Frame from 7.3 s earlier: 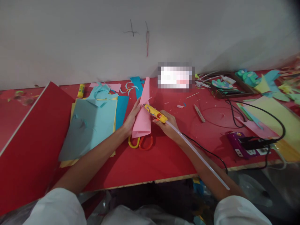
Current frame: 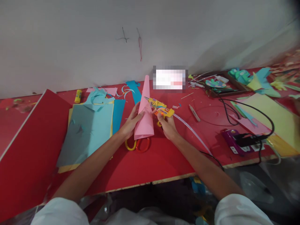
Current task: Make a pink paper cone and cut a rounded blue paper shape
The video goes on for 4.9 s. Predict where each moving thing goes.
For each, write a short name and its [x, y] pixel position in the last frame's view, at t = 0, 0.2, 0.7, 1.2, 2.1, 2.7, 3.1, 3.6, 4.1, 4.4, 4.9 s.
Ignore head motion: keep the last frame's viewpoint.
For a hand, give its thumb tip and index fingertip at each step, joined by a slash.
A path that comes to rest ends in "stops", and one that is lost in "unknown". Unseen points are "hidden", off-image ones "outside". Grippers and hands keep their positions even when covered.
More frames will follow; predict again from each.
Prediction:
yellow hot glue gun: [161, 109] [161, 109] [155, 114] [155, 113] [153, 114] [152, 116] [150, 117] [149, 118] [148, 120] [147, 121] [152, 115]
left hand: [144, 111]/[141, 101] [140, 108]/[137, 101] [142, 113]/[137, 102] [135, 104]/[137, 99] [136, 105]/[138, 102] [133, 105]/[136, 100] [133, 105]/[136, 99] [132, 105]/[134, 99] [132, 105]/[137, 99] [131, 105]/[136, 99] [136, 109]/[143, 109]
right hand: [157, 112]/[152, 113] [157, 112]/[153, 113] [150, 117]/[150, 118] [151, 115]/[151, 119] [148, 117]/[149, 118] [147, 119]/[149, 120] [146, 121]/[149, 123] [146, 122]/[150, 125] [145, 123]/[151, 126] [144, 124]/[151, 127] [148, 119]/[152, 121]

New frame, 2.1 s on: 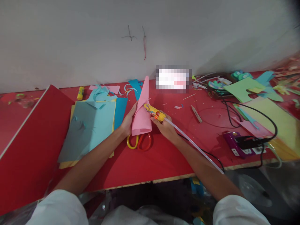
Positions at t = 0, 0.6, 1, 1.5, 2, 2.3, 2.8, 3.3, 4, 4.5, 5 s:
yellow hot glue gun: [156, 113] [153, 115] [152, 116] [150, 117] [149, 119] [149, 120] [154, 115] [156, 113] [154, 115] [153, 116] [153, 117]
left hand: [138, 104]/[141, 100] [136, 104]/[139, 98] [135, 103]/[139, 98] [135, 103]/[137, 97] [134, 103]/[139, 97] [134, 103]/[139, 97] [138, 108]/[145, 108] [139, 106]/[145, 104] [137, 105]/[149, 105] [135, 103]/[149, 107] [137, 105]/[149, 108]
right hand: [151, 116]/[151, 117] [149, 118]/[151, 119] [148, 120]/[151, 122] [148, 121]/[152, 124] [147, 122]/[153, 125] [146, 123]/[153, 126] [151, 118]/[154, 120] [152, 116]/[154, 117] [150, 118]/[152, 120] [150, 120]/[153, 122] [149, 121]/[152, 123]

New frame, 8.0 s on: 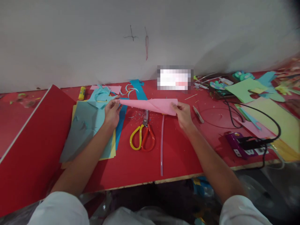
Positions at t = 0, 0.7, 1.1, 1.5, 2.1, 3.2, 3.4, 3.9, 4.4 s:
right hand: [170, 104]/[169, 108] [172, 103]/[173, 110] [173, 105]/[171, 107] [172, 103]/[171, 107] [165, 110]/[166, 108] [175, 102]/[173, 103] [172, 105]/[171, 106] [175, 103]/[172, 102] [174, 103]/[173, 105]

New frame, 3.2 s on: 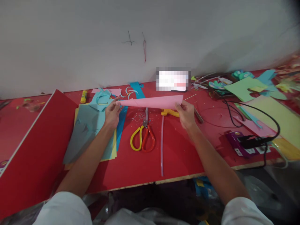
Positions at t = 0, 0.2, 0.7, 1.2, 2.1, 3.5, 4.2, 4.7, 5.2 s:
pink paper cone: [154, 103] [154, 103] [153, 103] [151, 102] [152, 102] [130, 77] [125, 81] [125, 82] [141, 87]
scissors with yellow and red handles: [145, 128] [145, 128] [145, 128] [145, 128] [145, 128] [144, 127] [148, 120] [163, 107] [168, 106]
left hand: [120, 102]/[120, 104] [117, 101]/[117, 104] [118, 102]/[118, 104] [118, 102]/[117, 103] [113, 97]/[110, 96] [129, 90]/[120, 77] [123, 91]/[116, 77] [129, 95]/[124, 76] [145, 105]/[141, 77]
right hand: [173, 103]/[172, 104] [171, 106]/[170, 107] [173, 103]/[171, 103] [172, 103]/[171, 106] [172, 104]/[172, 107] [140, 141]/[138, 126] [160, 126]/[154, 117] [158, 113]/[168, 116] [159, 111]/[162, 112]

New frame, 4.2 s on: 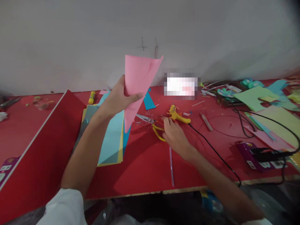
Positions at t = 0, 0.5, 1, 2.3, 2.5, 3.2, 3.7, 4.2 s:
pink paper cone: [137, 84] [139, 86] [154, 91] [142, 95] [142, 95] [163, 109] [164, 113] [167, 111]
scissors with yellow and red handles: [156, 124] [172, 112] [179, 111] [176, 114] [175, 116] [199, 107] [200, 107] [204, 107]
left hand: [135, 95]/[129, 80] [142, 98]/[138, 80] [157, 110]/[154, 82] [147, 96]/[143, 81] [147, 97]/[143, 82] [156, 115]/[166, 93] [155, 125]/[160, 100] [159, 115]/[151, 120]
right hand: [168, 131]/[161, 122] [167, 118]/[176, 121] [169, 116]/[171, 117] [171, 125]/[176, 120] [171, 127]/[177, 122] [176, 119]/[178, 115] [177, 115]/[181, 112] [180, 114]/[183, 112]

